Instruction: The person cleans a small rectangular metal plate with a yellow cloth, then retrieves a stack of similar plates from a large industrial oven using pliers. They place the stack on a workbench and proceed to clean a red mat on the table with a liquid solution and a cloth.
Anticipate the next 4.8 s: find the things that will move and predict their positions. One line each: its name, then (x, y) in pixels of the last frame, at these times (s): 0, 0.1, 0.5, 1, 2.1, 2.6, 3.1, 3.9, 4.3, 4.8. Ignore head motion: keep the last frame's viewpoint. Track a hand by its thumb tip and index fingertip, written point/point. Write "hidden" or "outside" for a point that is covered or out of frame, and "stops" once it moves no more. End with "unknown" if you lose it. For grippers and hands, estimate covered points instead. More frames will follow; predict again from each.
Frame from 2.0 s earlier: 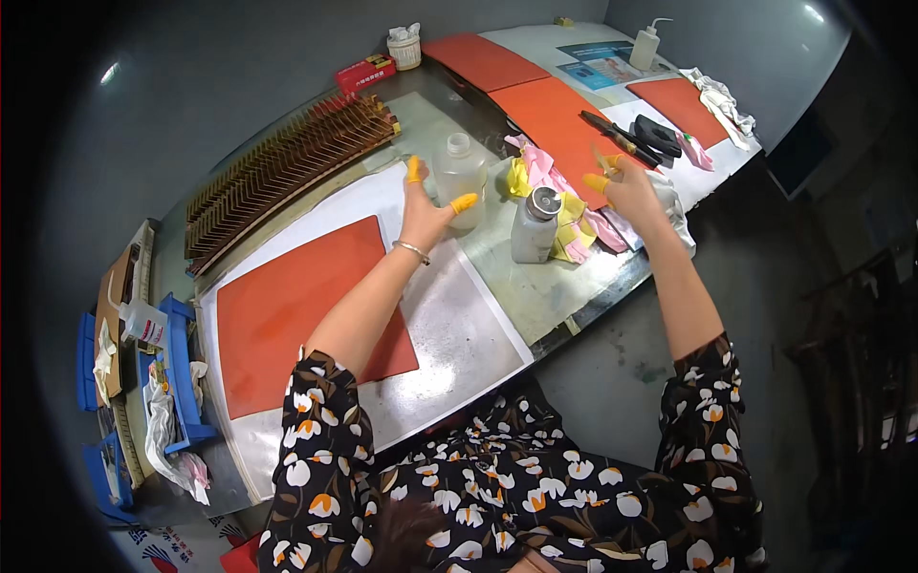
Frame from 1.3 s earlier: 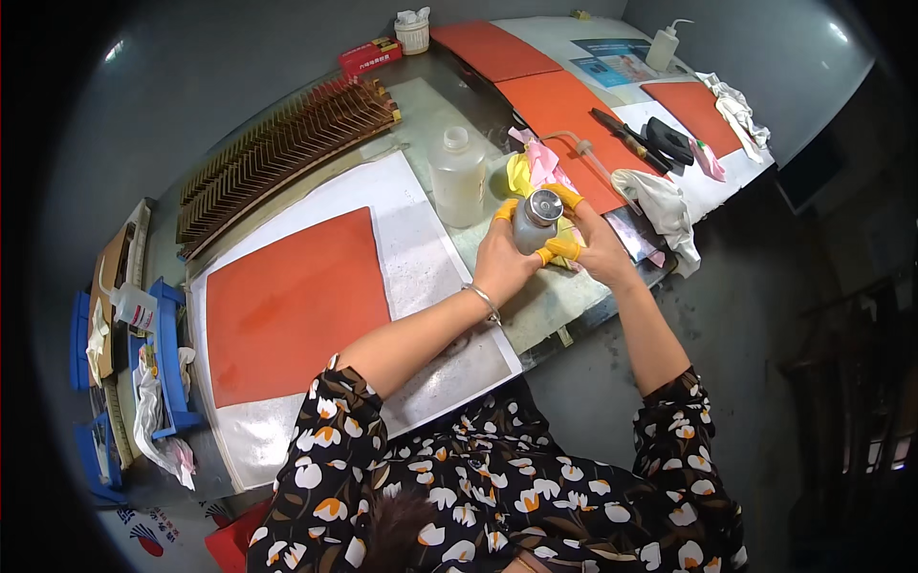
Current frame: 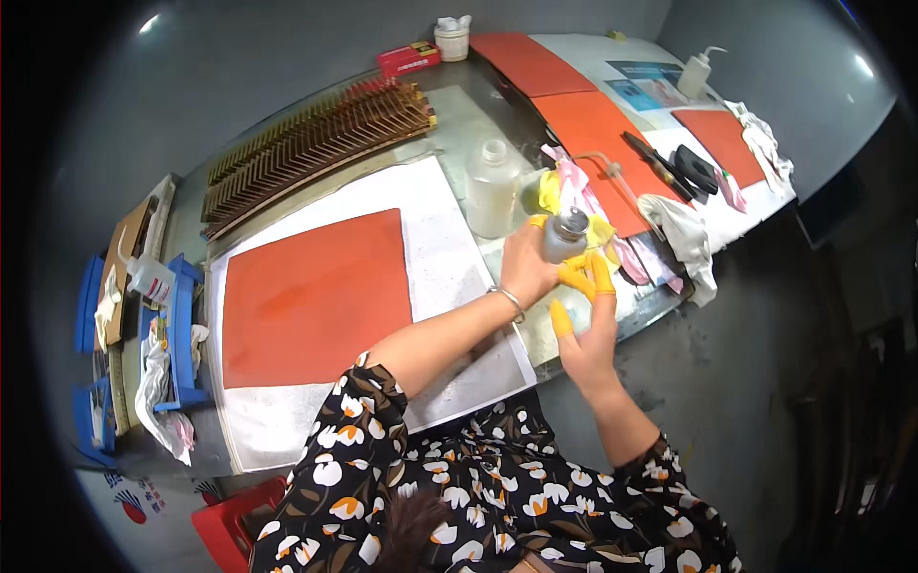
large translucent squeeze bottle: (491, 191) (491, 191) (491, 191) (491, 191) (491, 191) (490, 169) (345, 269) (215, 381) (204, 384) (197, 387)
nozzle cap with bent tube: (612, 169) (612, 169) (612, 169) (612, 169) (624, 159) (630, 9) (355, 66) (193, 339) (183, 335) (176, 343)
left hand: (570, 263)/(551, 228) (572, 263)/(553, 226) (558, 265)/(546, 219) (568, 264)/(551, 226) (507, 213)/(458, 163) (507, 200)/(465, 148) (378, 296)/(341, 227) (238, 387)/(216, 344) (220, 380)/(200, 351) (211, 381)/(192, 355)
right hand: (557, 302)/(597, 257) (580, 282)/(615, 245) (550, 236)/(570, 209) (568, 244)/(580, 211) (621, 173)/(627, 164) (637, 18)/outside (340, 91)/(323, 69) (196, 355)/(194, 331) (212, 368)/(196, 334) (181, 356)/(177, 304)

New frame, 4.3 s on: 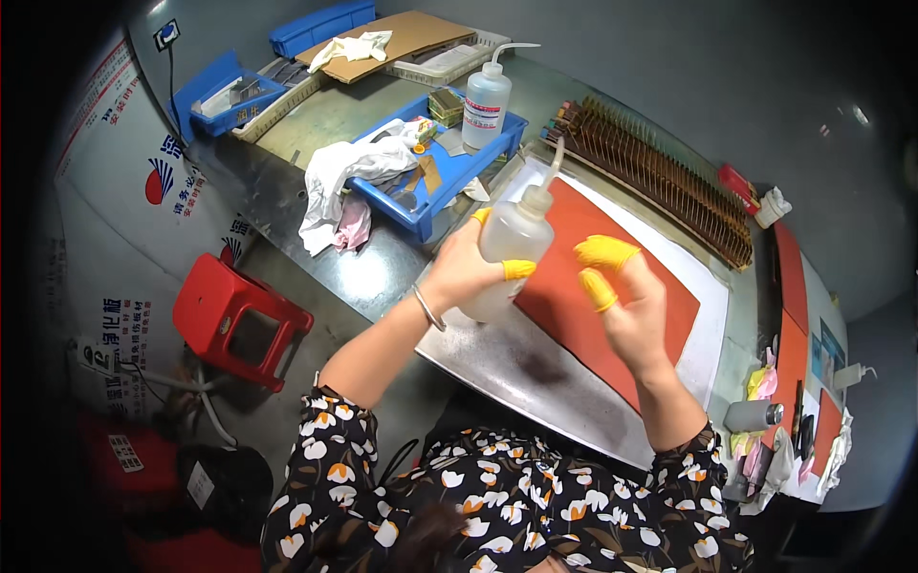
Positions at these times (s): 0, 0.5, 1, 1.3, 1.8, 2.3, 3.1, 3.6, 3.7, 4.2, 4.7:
large translucent squeeze bottle: (506, 255) (494, 247) (506, 270) (502, 259) (482, 275) (483, 291) (423, 168) (388, 89) (377, 94) (414, 58) (489, 113)
nozzle cap with bent tube: (536, 199) (519, 193) (527, 213) (526, 210) (495, 223) (490, 232) (406, 93) (372, 45) (360, 49) (409, 24) (501, 86)
squeeze bottle with red and white label: (485, 107) (485, 107) (485, 107) (485, 107) (485, 107) (485, 107) (485, 107) (495, 108) (488, 110) (409, 163) (419, 162)
left hand: (532, 274)/(509, 219) (519, 262)/(496, 211) (521, 285)/(512, 228) (526, 286)/(499, 222) (508, 298)/(485, 235) (512, 312)/(495, 244) (435, 159)/(415, 133) (389, 97)/(377, 81) (379, 100)/(366, 86) (427, 71)/(421, 56) (466, 127)/(469, 113)
right hand: (577, 275)/(591, 235) (579, 237)/(594, 190) (534, 218)/(533, 189) (518, 227)/(531, 203) (501, 237)/(498, 213) (495, 247)/(495, 221) (568, 156)/(591, 119) (514, 62)/(518, 53) (514, 61)/(509, 55) (440, 103)/(428, 94) (589, 315)/(596, 297)

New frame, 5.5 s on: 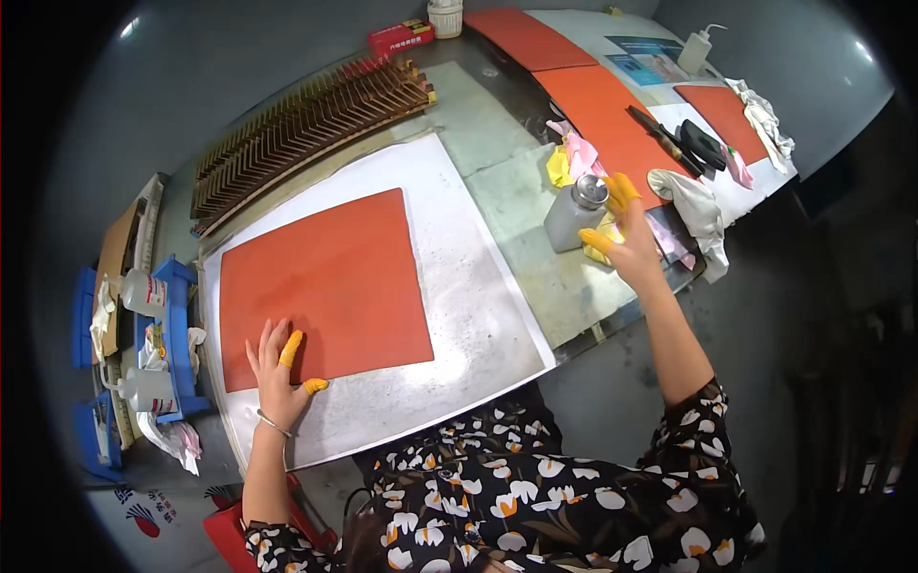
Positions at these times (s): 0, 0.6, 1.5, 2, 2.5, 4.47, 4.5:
gray bottle with metal cap: (575, 213) (537, 108) stops
red rubber mat: (324, 292) (339, 249) (349, 246) (342, 223) stops
stack of shiny metal plates: hidden hidden hidden hidden (398, 84) (252, 403) (249, 409)
left hand: (329, 387)/(297, 337) (357, 336)/(322, 297) (263, 292)/(253, 295) (295, 148)/(273, 109) (401, 105)/(386, 81) (281, 420)/(231, 371) (276, 426)/(226, 379)
right hand: (578, 236)/(605, 190) (520, 122)/(542, 98) (455, 234)/(454, 200) (464, 224)/(465, 194) (464, 230)/(458, 204) (484, 208)/(471, 189) (483, 208)/(471, 189)

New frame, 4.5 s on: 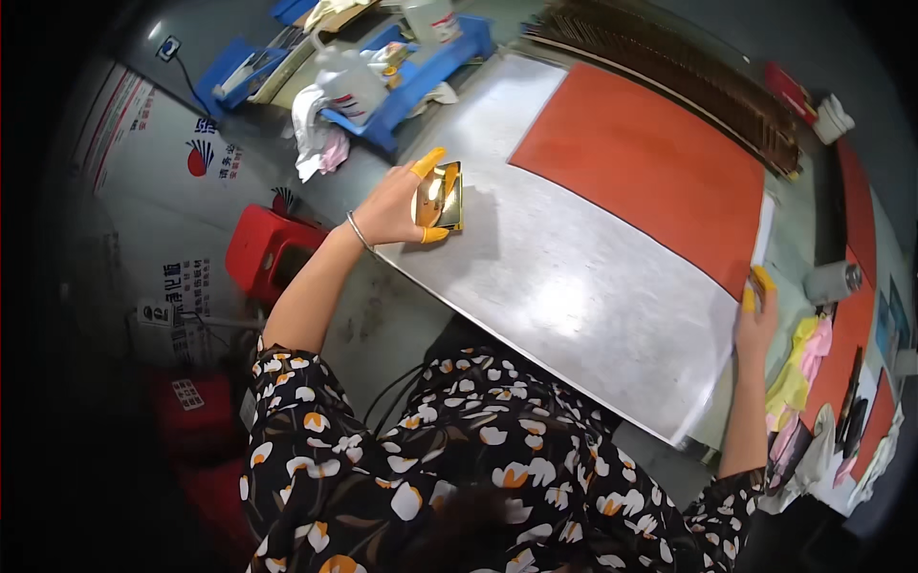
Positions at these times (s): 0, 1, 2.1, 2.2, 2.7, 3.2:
stack of shiny metal plates: (439, 198) (362, 203) (375, 193) (394, 186) (414, 199) (400, 201)
left hand: (443, 234)/(448, 154) (363, 231)/(359, 167) (377, 223)/(370, 162) (397, 219)/(388, 158) (415, 231)/(411, 162) (410, 233)/(403, 174)

